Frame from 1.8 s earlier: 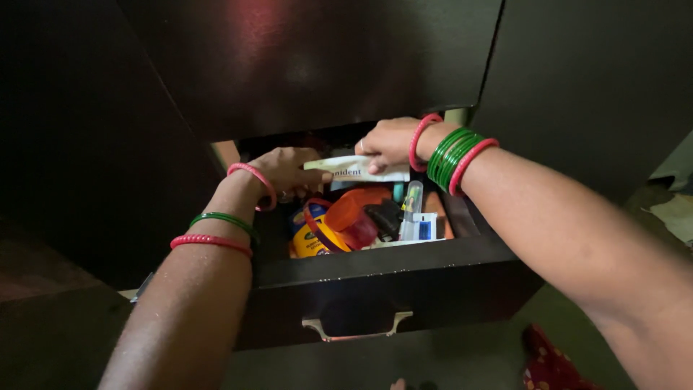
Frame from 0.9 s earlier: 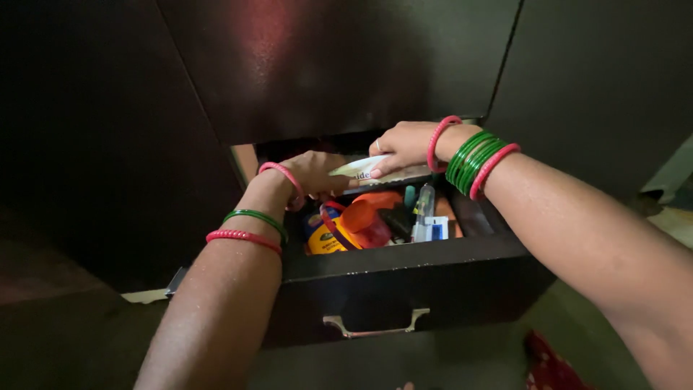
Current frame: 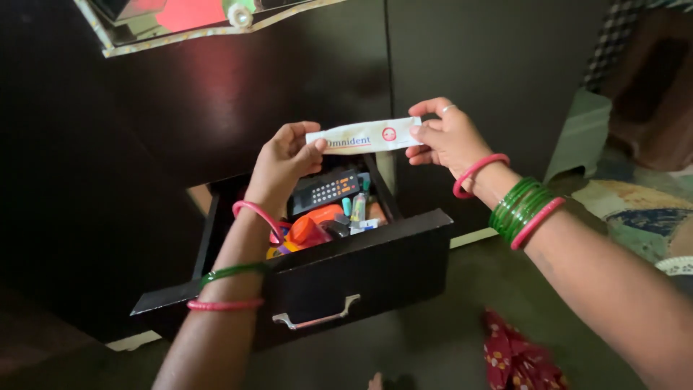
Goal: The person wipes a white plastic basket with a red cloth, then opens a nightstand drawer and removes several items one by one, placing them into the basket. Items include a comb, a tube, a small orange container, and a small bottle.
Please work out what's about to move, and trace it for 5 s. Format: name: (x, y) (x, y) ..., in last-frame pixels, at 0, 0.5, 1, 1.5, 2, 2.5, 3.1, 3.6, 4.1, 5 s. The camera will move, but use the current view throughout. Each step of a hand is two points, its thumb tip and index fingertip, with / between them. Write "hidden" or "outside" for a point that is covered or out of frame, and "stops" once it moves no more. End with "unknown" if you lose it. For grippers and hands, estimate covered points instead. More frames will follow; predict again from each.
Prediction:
white Omnident toothpaste tube: (364, 136) (545, 126) (683, 234) outside outside outside outside hidden hidden hidden
orange oval container: (325, 213) (325, 213) (325, 213) (325, 213) (325, 213) (325, 213) (325, 213) (325, 213) (325, 213) (306, 211)
black remote control: (326, 191) (326, 191) (326, 191) (326, 191) (326, 191) (326, 191) (326, 191) (326, 191) (285, 182) (293, 177)
left hand: (323, 140)/(319, 129) (466, 137)/(452, 136) (582, 237)/(584, 241) outside (669, 297)/(663, 298) (647, 292)/(642, 257) (433, 167)/(429, 139) (282, 173)/(290, 164) (278, 181)/(282, 174) (285, 182)/(288, 175)
right hand: (414, 128)/(413, 115) (584, 135)/(583, 119) outside outside outside (640, 260)/(638, 247) (490, 160)/(480, 149) (325, 193)/(315, 182) (309, 203)/(298, 200) (315, 219)/(304, 209)

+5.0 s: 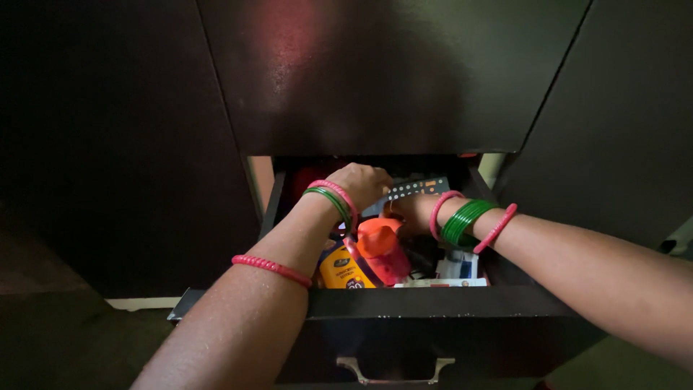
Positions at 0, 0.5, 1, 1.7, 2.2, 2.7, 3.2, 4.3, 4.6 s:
orange oval container: (387, 224) (384, 188) (393, 160) (397, 148) (390, 147) (396, 141) (395, 150) (447, 160) (492, 169)
black remote control: (409, 191) (398, 202) stops
left hand: (388, 191)/(389, 183) (386, 207)/(378, 196) (389, 174)/(393, 138) (393, 175)/(378, 138) (396, 169)/(380, 149) (394, 151)/(386, 121) (389, 123)/(387, 122) (425, 137)/(418, 124) (465, 149)/(466, 150)
right hand: (400, 237)/(387, 222) (387, 174)/(378, 168) (403, 128)/(393, 146) (416, 109)/(385, 123) (391, 142)/(385, 111) (400, 125)/(391, 114) (400, 125)/(389, 124) (462, 145)/(459, 119) (512, 160)/(507, 144)

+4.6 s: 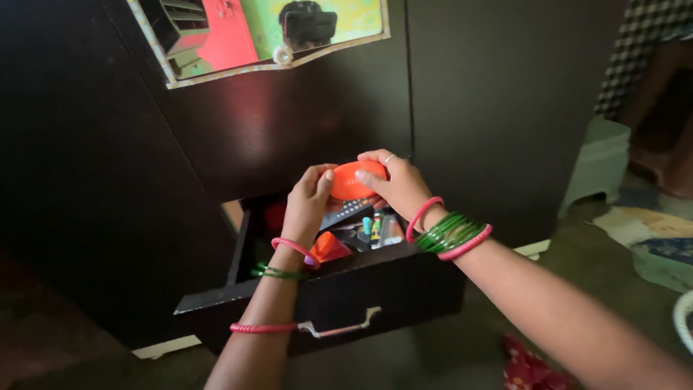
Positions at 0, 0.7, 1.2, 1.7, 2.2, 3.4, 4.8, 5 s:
orange oval container: (358, 180) (561, 196) outside outside outside stops
small oil bottle with red cap: (249, 235) (249, 235) hidden hidden hidden hidden (308, 223) (313, 207)
left hand: (330, 171)/(337, 170) (539, 196)/(524, 181) (684, 298)/(662, 282) outside (690, 328)/(671, 310) (375, 211)/(368, 189) (304, 246)/(299, 205) (313, 229)/(314, 196)
right hand: (360, 173)/(361, 160) (580, 190)/(584, 173) outside outside outside (454, 204)/(439, 198) (336, 212)/(328, 192) (306, 179)/(308, 177)

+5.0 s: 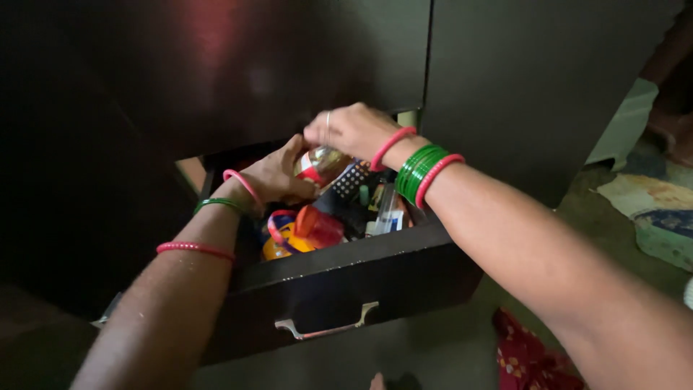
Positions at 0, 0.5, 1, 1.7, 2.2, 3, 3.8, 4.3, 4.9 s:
small oil bottle with red cap: (319, 166) (316, 147) (313, 144) (321, 124) (406, 85) (671, 209) outside outside outside
left hand: (316, 195)/(316, 155) (330, 171)/(334, 143) (327, 151)/(334, 136) (336, 153)/(315, 99) (425, 110)/(391, 57) (676, 195)/(660, 180) outside outside outside
right hand: (309, 133)/(310, 131) (324, 94)/(322, 102) (329, 80)/(318, 80) (324, 90)/(329, 74) (430, 79)/(426, 48) outside/(655, 210) outside outside outside

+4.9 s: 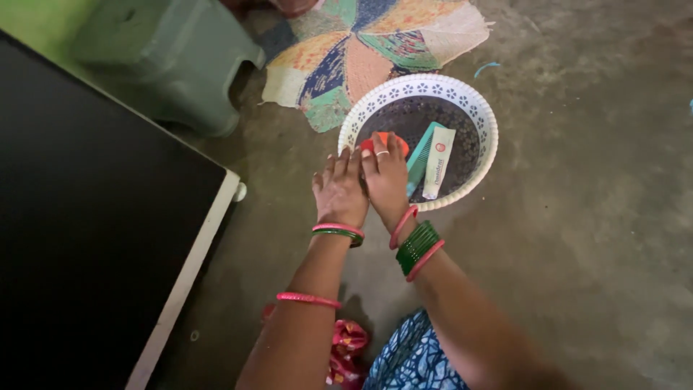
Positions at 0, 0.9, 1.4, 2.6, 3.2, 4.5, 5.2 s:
left hand: (362, 174)/(356, 147) (264, 270)/(234, 232) outside outside outside outside outside
right hand: (365, 151)/(375, 131) (264, 234)/(262, 215) outside outside outside outside outside

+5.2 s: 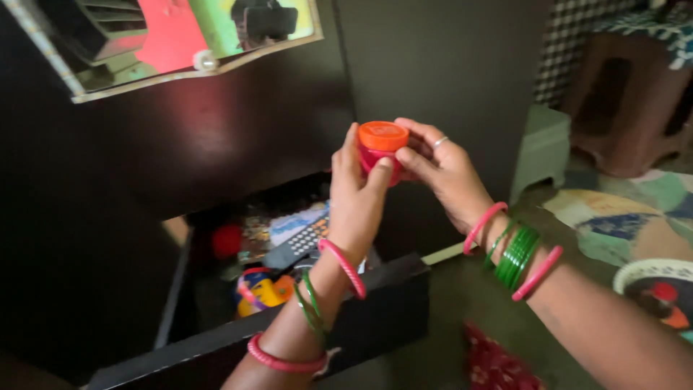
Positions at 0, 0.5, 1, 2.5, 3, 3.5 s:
red jar with orange lid: (381, 149) (548, 223) (677, 288) outside outside outside
left hand: (387, 160)/(354, 123) (556, 238)/(523, 210) (655, 298)/(653, 265) outside outside outside
right hand: (403, 150)/(396, 124) (581, 226)/(579, 202) (679, 298)/outside outside outside outside

